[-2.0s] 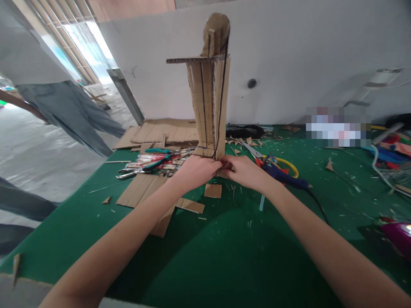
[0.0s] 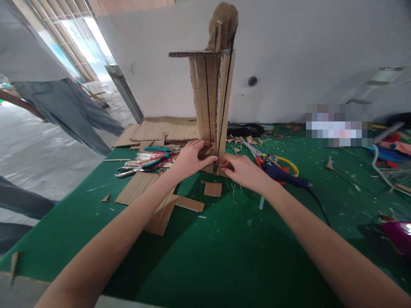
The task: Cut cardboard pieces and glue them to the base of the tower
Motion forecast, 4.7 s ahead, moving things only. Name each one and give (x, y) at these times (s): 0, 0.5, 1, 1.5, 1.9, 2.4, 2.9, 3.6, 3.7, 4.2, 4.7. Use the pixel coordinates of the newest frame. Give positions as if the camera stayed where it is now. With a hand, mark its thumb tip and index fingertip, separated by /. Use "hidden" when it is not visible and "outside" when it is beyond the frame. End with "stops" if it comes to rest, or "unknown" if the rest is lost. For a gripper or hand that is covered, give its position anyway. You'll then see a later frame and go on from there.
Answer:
blue hot glue gun: (277, 172) (277, 172) (277, 172) (277, 172) (277, 172) (277, 172) (277, 172) (274, 172) (274, 172) (254, 205) (243, 199)
left hand: (216, 157)/(212, 149) (216, 157)/(211, 150) (215, 157)/(210, 151) (216, 158)/(210, 151) (215, 158)/(211, 150) (215, 159)/(210, 150) (216, 160)/(211, 150) (220, 160)/(207, 158) stops
right hand: (225, 168)/(222, 168) (225, 169)/(222, 168) (223, 170)/(222, 170) (222, 169)/(221, 169) (222, 170)/(222, 168) (224, 168)/(223, 170) (228, 165)/(228, 161) (285, 180)/(285, 173) (284, 177)/(285, 171) (257, 209)/(252, 199) (251, 204)/(247, 196)

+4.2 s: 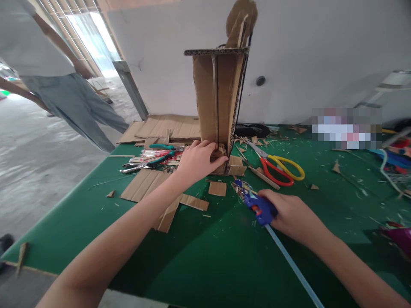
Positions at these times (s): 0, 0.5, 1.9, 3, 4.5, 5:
cardboard tower with pulley and string: (219, 96) (218, 96) (217, 96) (218, 96) (234, 101) (238, 102)
blue hot glue gun: (260, 206) (248, 200) (244, 199) (246, 198) (301, 178) (279, 182)
left hand: (225, 158)/(213, 157) (224, 158)/(214, 157) (225, 158)/(213, 156) (224, 158)/(214, 157) (215, 149)/(216, 151) (219, 147)/(222, 139)
right hand: (262, 210)/(258, 200) (256, 205)/(252, 197) (256, 204)/(254, 199) (256, 203)/(253, 198) (277, 180)/(273, 177) unknown

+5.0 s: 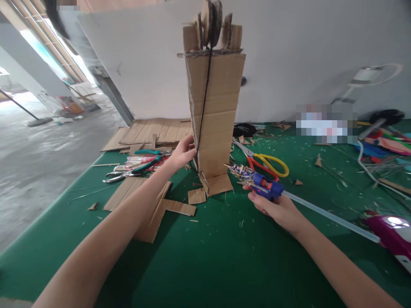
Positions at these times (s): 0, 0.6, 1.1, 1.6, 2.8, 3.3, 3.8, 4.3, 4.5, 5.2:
cardboard tower with pulley and string: (215, 104) (219, 105) stops
blue hot glue gun: (259, 182) (242, 186) (234, 183) (232, 182) (231, 177) (231, 177) (237, 179) (237, 182) (236, 182) (259, 215)
left hand: (201, 150)/(205, 142) (204, 149)/(203, 147) (197, 177)/(192, 170) (200, 183)/(199, 175) (203, 183)/(200, 177) (203, 183)/(200, 177) (203, 183)/(201, 178) (203, 181)/(200, 178) (202, 181)/(200, 177) (194, 162)/(187, 140)

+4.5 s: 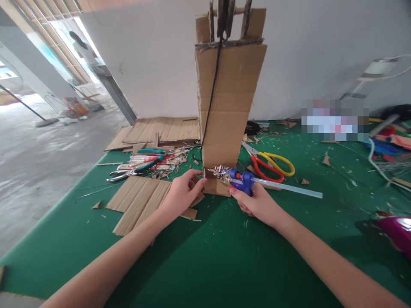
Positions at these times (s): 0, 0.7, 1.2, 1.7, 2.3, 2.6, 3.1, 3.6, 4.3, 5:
cardboard tower with pulley and string: (226, 101) (225, 102) (228, 102) (208, 99) (205, 99) (207, 99) (211, 98) stops
blue hot glue gun: (241, 181) (264, 215) (279, 182) (273, 172) (276, 175) stops
left hand: (205, 180)/(203, 176) (197, 160)/(190, 138) (219, 141)/(217, 125) (219, 141)/(204, 134) (204, 164)/(210, 142) (206, 168)/(209, 148) (214, 169)/(210, 154) stops
right hand: (228, 188)/(233, 195) (271, 211)/(260, 199) (292, 188)/(289, 174) (283, 176)/(282, 167) (224, 181)/(225, 174) (224, 176)/(222, 176) (225, 174)/(219, 176) (225, 174)/(220, 176) (224, 174)/(222, 176) (224, 174)/(224, 176)

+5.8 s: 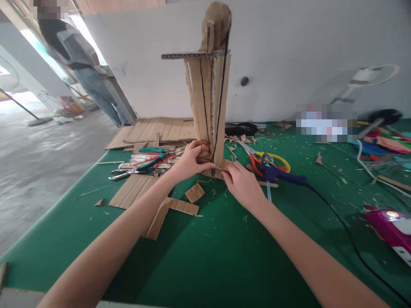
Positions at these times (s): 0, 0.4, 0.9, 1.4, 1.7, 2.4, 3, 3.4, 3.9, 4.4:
cardboard tower with pulley and string: (209, 98) (207, 102) (201, 101) (193, 114) (191, 120) (172, 159) (168, 160) (171, 160) (176, 160) (176, 160)
left hand: (215, 166)/(211, 154) (214, 165)/(210, 153) (210, 158)/(207, 147) (207, 146)/(203, 144) (207, 146)/(204, 144) (207, 168)/(207, 167) (221, 174)/(227, 154) (226, 164)/(231, 158) (233, 158)/(234, 156) (233, 159)/(233, 160)
right hand: (224, 172)/(224, 174) (241, 180)/(234, 167) (237, 176)/(232, 167) (235, 171)/(232, 159) (236, 170)/(234, 155) (231, 173)/(236, 140) (232, 176)/(234, 144) (235, 172)/(236, 141) (237, 167)/(241, 142) (235, 171)/(235, 148)

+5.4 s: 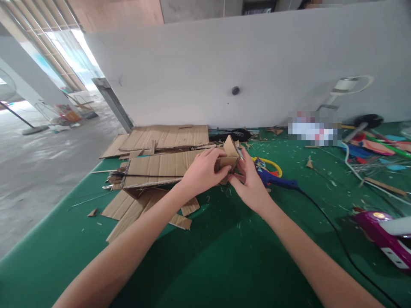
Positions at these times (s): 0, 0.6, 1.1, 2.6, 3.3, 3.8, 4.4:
blue hot glue gun: (268, 177) (261, 173) (269, 173) (272, 185) (269, 188) (280, 193) (293, 177)
left hand: (227, 167)/(227, 160) (225, 164)/(226, 164) (225, 164)/(224, 166) stops
right hand: (229, 174)/(239, 147) (270, 181)/(264, 165) (277, 179)/(277, 173) (262, 189)/(260, 186) (261, 193)/(261, 192) (276, 196)/(270, 183) (297, 179)/(310, 164)

